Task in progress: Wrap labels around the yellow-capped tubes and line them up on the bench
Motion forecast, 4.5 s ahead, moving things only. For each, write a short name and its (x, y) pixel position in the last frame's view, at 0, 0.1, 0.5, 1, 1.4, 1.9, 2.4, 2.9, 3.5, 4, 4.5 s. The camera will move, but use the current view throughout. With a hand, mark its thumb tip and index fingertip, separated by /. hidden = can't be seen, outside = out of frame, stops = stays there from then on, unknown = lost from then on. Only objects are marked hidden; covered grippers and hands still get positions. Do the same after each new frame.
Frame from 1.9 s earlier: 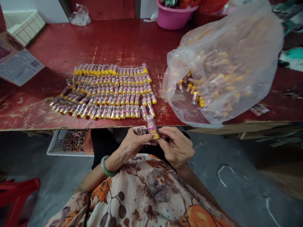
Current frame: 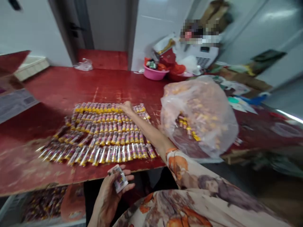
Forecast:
stack of printed label sleeves: (118, 178) (123, 175) (149, 174) (160, 166) (186, 172) (180, 168) (190, 164) (181, 166) (169, 167) (168, 169) (166, 170)
yellow-capped tube: hidden hidden hidden (205, 137) (208, 172) (218, 168) (234, 188) (212, 181) (211, 188) (204, 186) (197, 181)
left hand: (123, 170)/(124, 167) (129, 170)/(128, 166) (158, 169)/(152, 166) (172, 166)/(160, 159) (205, 176)/(185, 163) (193, 171)/(180, 162) (208, 168)/(194, 160) (196, 163)/(182, 159) (179, 161)/(172, 160) (181, 164)/(171, 163) (180, 166)/(170, 166)
right hand: (121, 105)/(124, 107) (127, 110)/(129, 111) (179, 121)/(179, 121) (208, 143)/(202, 140) (211, 183)/(206, 172) (224, 176)/(210, 168) (233, 183)/(219, 171) (212, 182)/(211, 176) (206, 188)/(215, 187) (196, 186)/(207, 185) (193, 182)/(199, 180)

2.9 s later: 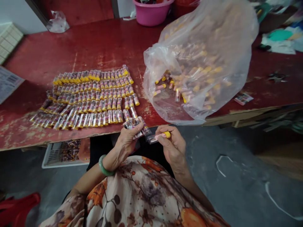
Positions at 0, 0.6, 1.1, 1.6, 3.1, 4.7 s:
stack of printed label sleeves: (134, 126) (124, 128) (122, 129) (122, 130) (119, 131) (120, 134)
yellow-capped tube: (160, 137) (153, 141) (149, 140) (148, 137) (148, 136) (133, 132)
left hand: (146, 122)/(140, 120) (132, 122)/(130, 122) (131, 124)/(129, 124) (132, 126)/(130, 127) (131, 128)/(129, 127) (130, 134)/(132, 133)
right hand: (159, 137)/(162, 133) (147, 142)/(153, 141) (141, 141)/(147, 140) (142, 138)/(147, 137) (144, 137)/(146, 135) (136, 140)/(129, 137)

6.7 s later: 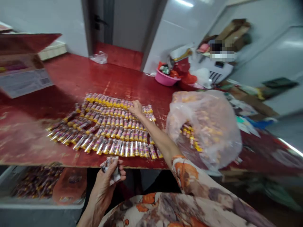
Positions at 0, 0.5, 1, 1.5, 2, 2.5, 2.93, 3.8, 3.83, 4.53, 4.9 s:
stack of printed label sleeves: (111, 169) (140, 167) (154, 163) (158, 164) (159, 165) (158, 168) (161, 171) (160, 172) (160, 172) (128, 161) (129, 165)
yellow-capped tube: hidden hidden (188, 178) (179, 181) (189, 183) (180, 184) (174, 176) (172, 170) (171, 170) (142, 115) (140, 106)
left hand: (119, 160)/(121, 161) (150, 166)/(148, 164) (169, 166)/(161, 164) (170, 164)/(163, 161) (172, 163)/(164, 164) (172, 167)/(165, 167) (175, 170)/(170, 170) (175, 173)/(170, 173) (174, 172)/(170, 173) (133, 151)/(134, 155) (135, 158)/(134, 158)
right hand: (128, 104)/(131, 104) (192, 139)/(193, 135) (188, 166)/(183, 165) (176, 172)/(172, 170) (189, 186)/(193, 182) (176, 187)/(187, 187) (183, 193)/(188, 183) (182, 185)/(182, 182) (182, 185)/(182, 182) (141, 113)/(143, 115) (140, 106)/(141, 108)

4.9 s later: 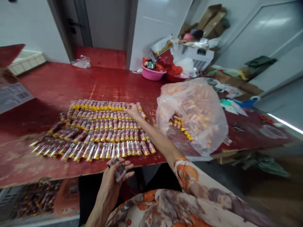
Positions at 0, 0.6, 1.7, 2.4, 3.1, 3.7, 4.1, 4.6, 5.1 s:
stack of printed label sleeves: (118, 168) (142, 166) (165, 166) (150, 168) (150, 171) (151, 171) (152, 171) (159, 176) (157, 176)
yellow-capped tube: hidden hidden (187, 171) (180, 186) (179, 188) (170, 183) (168, 182) (171, 176) (168, 175)
left hand: (123, 161)/(124, 160) (153, 164)/(147, 161) (177, 168)/(169, 164) (163, 164)/(156, 163) (162, 166)/(156, 169) (165, 171)/(160, 172) (164, 170)/(160, 168) (175, 181)/(168, 175) (174, 180)/(167, 175)
right hand: (126, 107)/(128, 109) (165, 123)/(168, 122) (179, 173)/(179, 169) (180, 188)/(179, 179) (182, 191)/(182, 184) (172, 189)/(175, 184) (179, 195)/(175, 181) (182, 190)/(180, 187) (176, 186)/(175, 185)

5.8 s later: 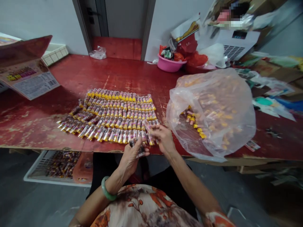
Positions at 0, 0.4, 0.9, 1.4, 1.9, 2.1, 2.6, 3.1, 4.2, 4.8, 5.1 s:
stack of printed label sleeves: (137, 146) (128, 154) (140, 150) (154, 151) (167, 162) (170, 168) (181, 159) (168, 153) (156, 155) (155, 153) (154, 153)
yellow-capped tube: (148, 128) (137, 99) (138, 96) stops
yellow-capped tube: hidden hidden hidden (229, 131) (257, 226) outside outside (290, 200) (232, 183) (211, 178) (205, 173)
left hand: (143, 138)/(145, 141) (132, 148)/(135, 148) (148, 147)/(147, 147) (165, 150)/(158, 148) (184, 166)/(172, 161) (187, 171)/(175, 165) (197, 165)/(184, 161) (182, 154)/(172, 151) (167, 150)/(162, 151) (170, 154)/(162, 150) (168, 154)/(162, 152)
right hand: (150, 129)/(151, 128) (136, 94)/(137, 98) (181, 119)/(179, 119) (196, 133)/(190, 126) (180, 172)/(174, 172) (183, 176)/(178, 178) (223, 187)/(210, 174) (211, 178)/(213, 171) (188, 175)/(198, 171) (178, 174)/(185, 171) (175, 174)/(182, 170)

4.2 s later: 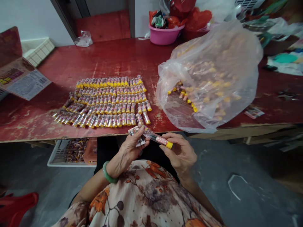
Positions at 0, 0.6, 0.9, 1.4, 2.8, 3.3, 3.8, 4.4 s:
stack of printed label sleeves: (136, 132) (133, 131) (132, 131) (138, 136) (104, 127) (105, 130) (104, 137) (120, 134)
yellow-capped tube: (160, 140) (155, 141) (152, 139) (150, 136) (117, 124) (117, 126) (128, 83) (128, 79)
left hand: (146, 127)/(143, 129) (145, 130)/(142, 128) (144, 130)/(142, 129) (151, 139)/(150, 135) (109, 121)/(116, 124) (110, 124)/(117, 129) (107, 131)/(111, 132) (125, 130)/(127, 130)
right hand: (162, 146)/(168, 140) (156, 146)/(158, 143) (153, 147)/(155, 142) (150, 143)/(155, 135) (118, 131)/(118, 123) (116, 133)/(117, 124) (124, 81)/(127, 84) (176, 96)/(179, 95)

